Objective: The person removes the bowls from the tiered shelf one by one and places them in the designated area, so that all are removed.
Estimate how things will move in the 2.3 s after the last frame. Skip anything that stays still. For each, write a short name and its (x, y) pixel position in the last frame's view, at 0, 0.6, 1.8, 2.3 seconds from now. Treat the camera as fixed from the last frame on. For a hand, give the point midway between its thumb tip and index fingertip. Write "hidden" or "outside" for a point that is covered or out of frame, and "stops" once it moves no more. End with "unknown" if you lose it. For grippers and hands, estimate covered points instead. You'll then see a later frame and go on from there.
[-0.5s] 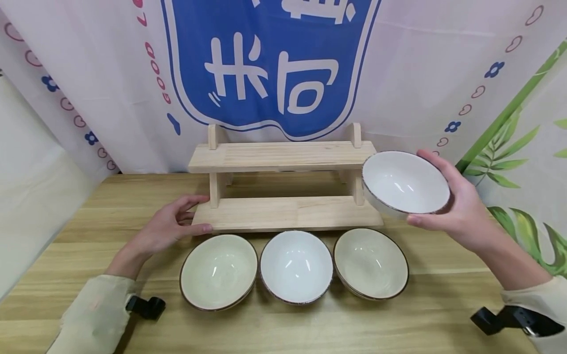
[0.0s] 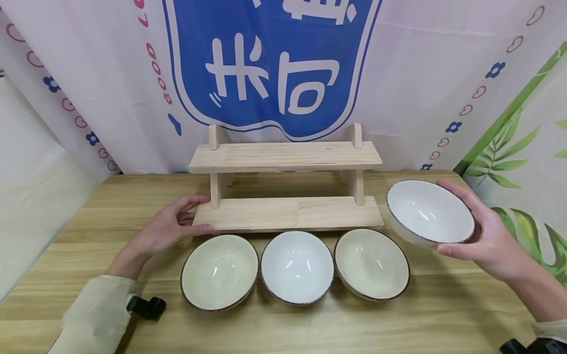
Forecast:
white bowl with dark speckled rim: (430, 214) (441, 241) (443, 259) (442, 260)
right hand: (430, 215) (441, 240) (445, 257) (445, 260)

